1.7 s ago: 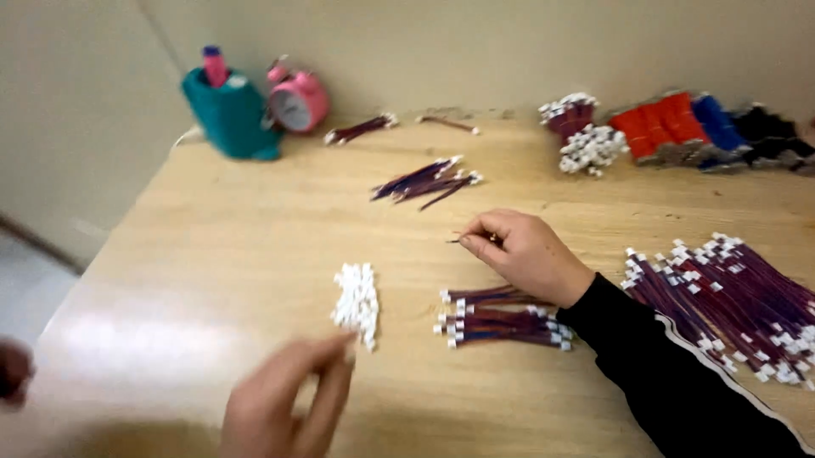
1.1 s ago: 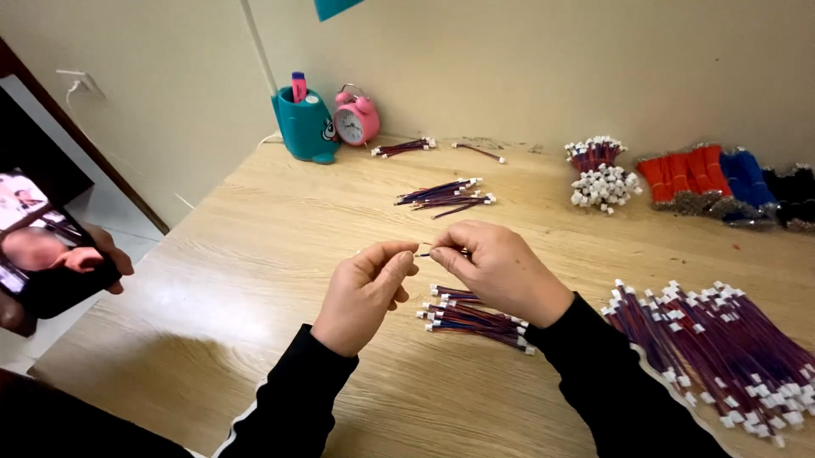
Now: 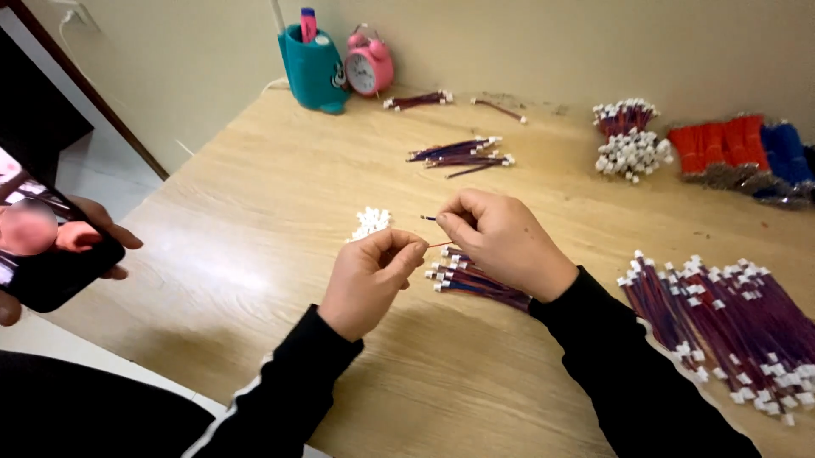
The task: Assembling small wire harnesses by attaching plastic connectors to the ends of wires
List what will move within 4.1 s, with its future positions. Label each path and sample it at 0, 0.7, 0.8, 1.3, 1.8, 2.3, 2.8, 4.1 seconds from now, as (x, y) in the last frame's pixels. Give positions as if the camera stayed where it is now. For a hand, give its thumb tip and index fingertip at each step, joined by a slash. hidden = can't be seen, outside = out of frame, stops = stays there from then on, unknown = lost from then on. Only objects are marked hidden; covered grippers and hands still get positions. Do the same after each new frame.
red, blue and black wire harness: (439, 229) (450, 227) (444, 227) (456, 225) (464, 211) (464, 217) stops
left hand: (417, 244)/(421, 243) (392, 218)/(389, 206) (398, 221)/(394, 211) (412, 216)/(403, 214) (446, 205)/(449, 200) (446, 224)/(450, 211) (445, 226)/(449, 212) (447, 223)/(453, 220)
right hand: (443, 220)/(439, 224) (445, 226)/(445, 231) (444, 225)/(444, 230) (457, 226)/(462, 243) (469, 207)/(465, 211) (469, 215)/(468, 222) stops

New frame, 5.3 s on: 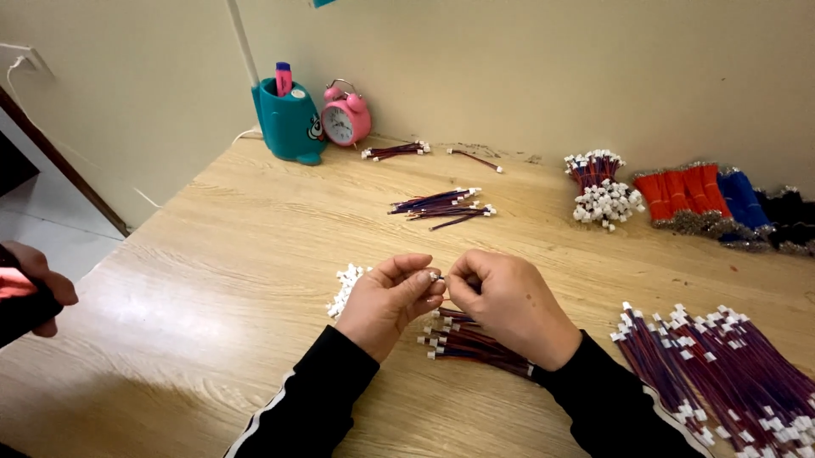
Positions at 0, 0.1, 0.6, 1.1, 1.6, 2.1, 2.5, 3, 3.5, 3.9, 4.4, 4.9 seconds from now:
left hand: (426, 277)/(428, 261) (427, 278)/(428, 262) (429, 276)/(430, 261) (437, 278)/(438, 276) (428, 269)/(433, 267) (422, 267)/(424, 256) stops
right hand: (449, 279)/(453, 285) (450, 281)/(453, 287) (447, 279)/(449, 289) (454, 282)/(453, 292) (446, 271)/(439, 273) (440, 278)/(446, 282) (441, 280)/(453, 284) (442, 278)/(453, 288) (443, 279)/(451, 284) (442, 278)/(454, 285) (438, 276)/(448, 285) (445, 278)/(440, 281)

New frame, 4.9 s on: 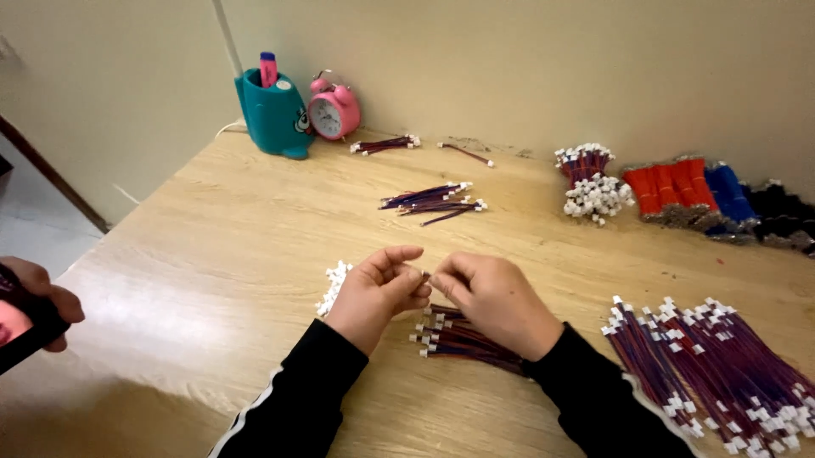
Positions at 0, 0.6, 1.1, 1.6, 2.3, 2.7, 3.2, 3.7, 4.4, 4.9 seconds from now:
red, blue and black wire harness: (429, 277) (461, 295) (463, 310) stops
red, blue and black wire harness: hidden hidden hidden (439, 208) (422, 260) (439, 255) (431, 254) (430, 261) (435, 271) (443, 262)
left hand: (418, 274)/(419, 254) (427, 284)/(435, 274) (442, 286)/(441, 282) (420, 278)/(426, 267) (405, 258)/(418, 256) (396, 256)/(412, 248) (425, 266)/(414, 232) (421, 267)/(429, 265) (426, 272)/(434, 273) (410, 271)/(414, 274)
right hand: (438, 274)/(433, 278) (453, 217)/(454, 214) (447, 224)/(460, 226) (474, 202)/(471, 202) (425, 268)/(416, 237) (473, 238)/(460, 240) (445, 258)/(436, 236) (453, 259)/(445, 244) (446, 262)/(443, 267) (468, 246)/(470, 222)

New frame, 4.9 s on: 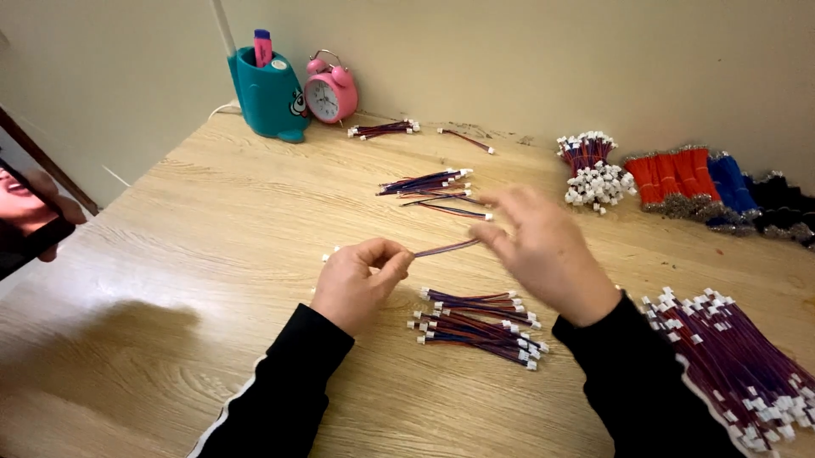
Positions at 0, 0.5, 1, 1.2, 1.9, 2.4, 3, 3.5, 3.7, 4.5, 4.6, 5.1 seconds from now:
left hand: (408, 258)/(412, 261) (410, 250)/(418, 244) (413, 252)/(419, 254) (419, 254)/(421, 255) (360, 248)/(355, 237) (362, 259)/(358, 259) (399, 237)/(402, 229) (417, 252)/(427, 241) (411, 250)/(422, 238) (414, 250)/(423, 241) stops
right hand: (468, 233)/(471, 208) (445, 253)/(442, 262) (442, 255)/(435, 257) (438, 258)/(430, 257) (443, 254)/(444, 260) (459, 250)/(471, 269) (455, 259)/(459, 268) (450, 257)/(456, 265) (449, 256)/(458, 264) (444, 256)/(452, 262) stops

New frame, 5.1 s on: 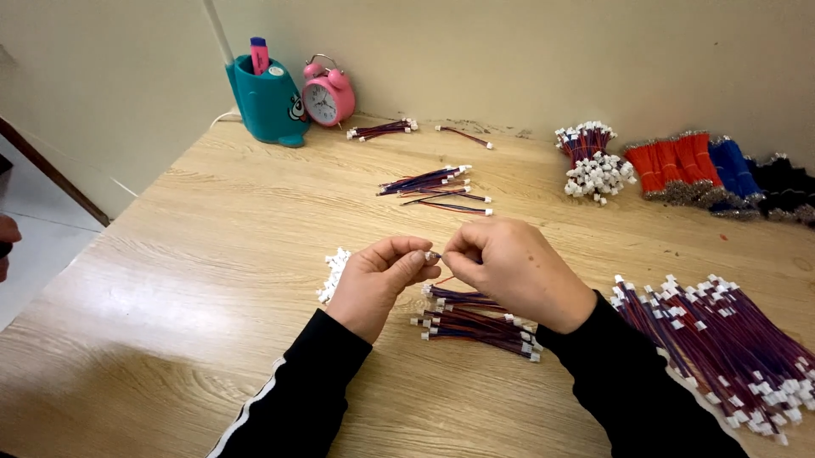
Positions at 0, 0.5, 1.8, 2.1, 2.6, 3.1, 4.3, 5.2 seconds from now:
left hand: (422, 254)/(429, 243) (424, 255)/(429, 245) (421, 251)/(428, 252) (429, 253)/(427, 258) (437, 248)/(444, 251) (426, 251)/(432, 253) (413, 250)/(424, 243) (417, 253)/(419, 237)

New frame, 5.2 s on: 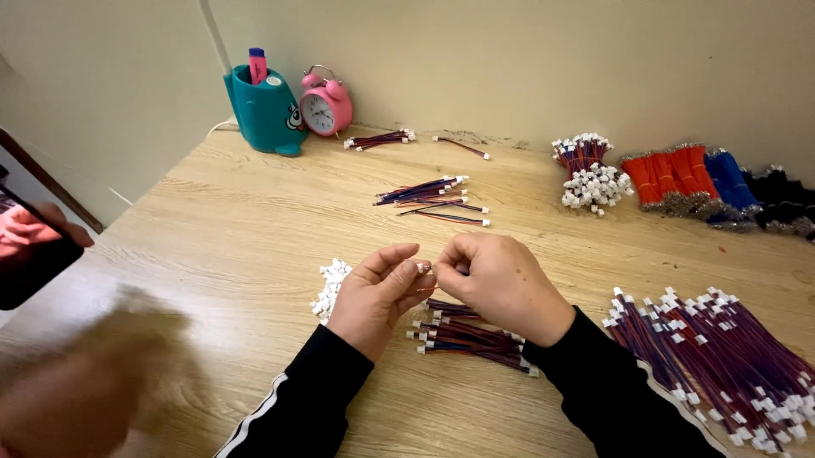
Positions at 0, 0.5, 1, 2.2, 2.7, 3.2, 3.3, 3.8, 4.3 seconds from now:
left hand: (412, 265)/(415, 249) (414, 265)/(417, 249) (425, 269)/(431, 265) (425, 267)/(429, 265) (417, 265)/(422, 259) (413, 263)/(421, 259) (414, 263)/(421, 259) (418, 267)/(423, 261) (419, 261)/(425, 255)

